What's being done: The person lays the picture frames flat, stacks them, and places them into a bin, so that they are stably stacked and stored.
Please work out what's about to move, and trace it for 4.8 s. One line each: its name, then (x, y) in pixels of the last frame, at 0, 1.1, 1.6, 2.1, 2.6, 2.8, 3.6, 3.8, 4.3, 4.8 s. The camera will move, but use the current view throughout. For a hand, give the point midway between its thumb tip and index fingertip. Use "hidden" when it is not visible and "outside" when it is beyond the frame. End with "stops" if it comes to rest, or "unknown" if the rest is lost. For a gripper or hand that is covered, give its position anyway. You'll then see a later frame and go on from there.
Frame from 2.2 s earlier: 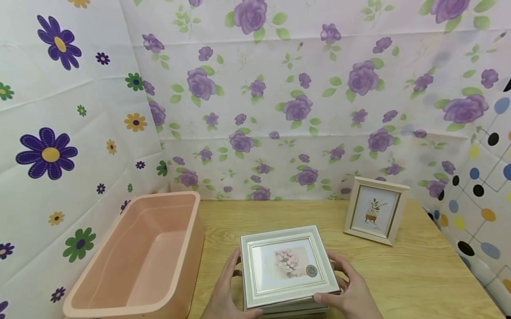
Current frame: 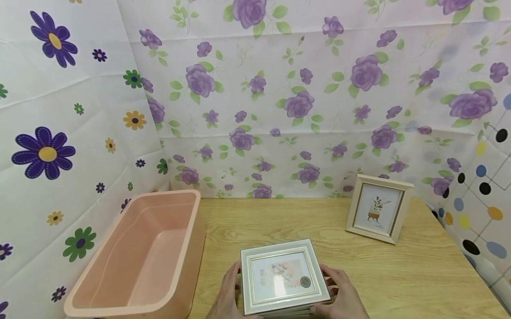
cream picture frame with deer print: (378, 209) (378, 209) (378, 209) (378, 209) (377, 209) (377, 209) (374, 203) (370, 202) (357, 209) (335, 220)
left hand: (250, 281) (249, 278) (249, 278) (248, 278) (249, 278) (249, 278) (248, 278) (248, 278) (245, 277) (239, 249)
right hand: (309, 283) (365, 236) (401, 204) (396, 194) (390, 193) (389, 191) (393, 193) (392, 196) (381, 208) (362, 223)

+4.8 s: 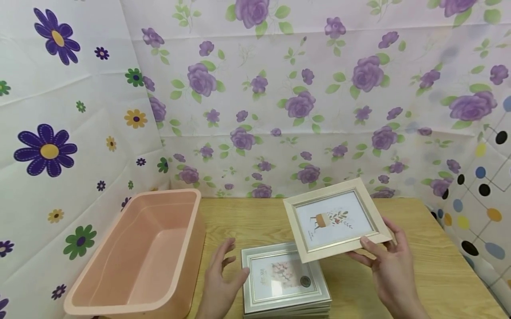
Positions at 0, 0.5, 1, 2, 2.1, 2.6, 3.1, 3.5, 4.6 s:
cream picture frame with deer print: (335, 220) (309, 235) (304, 240) (299, 245) (297, 246) (294, 253) (290, 258) (286, 263) (284, 271)
left hand: (240, 248) (254, 236) (259, 236) (264, 258) (263, 259) (259, 263) (256, 265) (256, 267) (253, 277)
right hand: (363, 223) (342, 236) (337, 239) (329, 244) (327, 246) (322, 253) (319, 263) (316, 269) (311, 277)

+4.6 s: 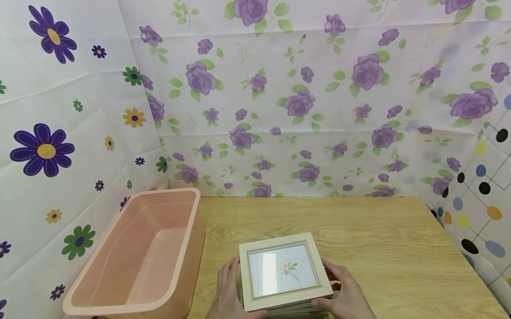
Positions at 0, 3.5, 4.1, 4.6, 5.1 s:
pink plastic bin: (142, 253) hidden (197, 223) (233, 207) (264, 203)

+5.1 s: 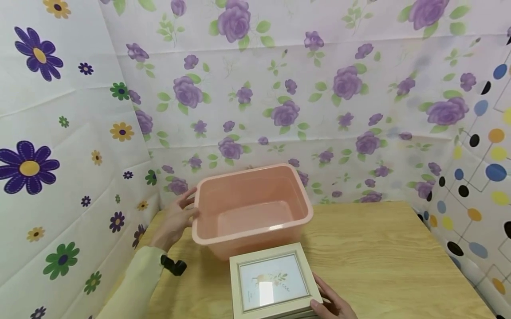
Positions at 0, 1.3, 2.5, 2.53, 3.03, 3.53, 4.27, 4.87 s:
pink plastic bin: (252, 212) (259, 203) stops
stack of picture frames: (292, 315) (292, 315) (292, 315) (292, 315) (280, 317) (283, 317) (281, 318) (276, 315)
left hand: (197, 197) (202, 194) (232, 277) (233, 277) (231, 270) (233, 270) unknown
right hand: (307, 281) (309, 282) (310, 273) (310, 273) (310, 268) (311, 272) (311, 271) (317, 276)

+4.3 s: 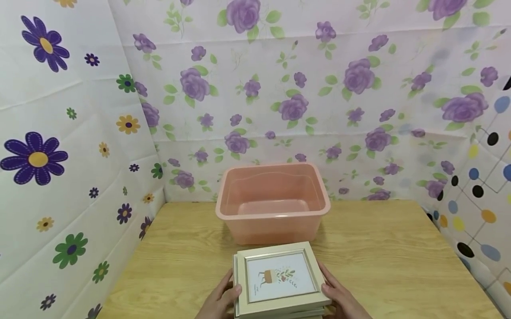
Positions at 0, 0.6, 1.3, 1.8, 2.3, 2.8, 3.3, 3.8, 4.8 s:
cream picture frame with deer print: (281, 277) (283, 282) (276, 244) (272, 175) (270, 167) (271, 178) (272, 184) (271, 187) (273, 195)
stack of picture frames: (287, 315) (283, 310) (277, 302) (271, 219) (270, 199) (272, 202) (271, 205) (271, 207) (272, 211)
right hand: (316, 268) (323, 274) (331, 231) (314, 168) (296, 162) (292, 179) (294, 190) (292, 190) (292, 196)

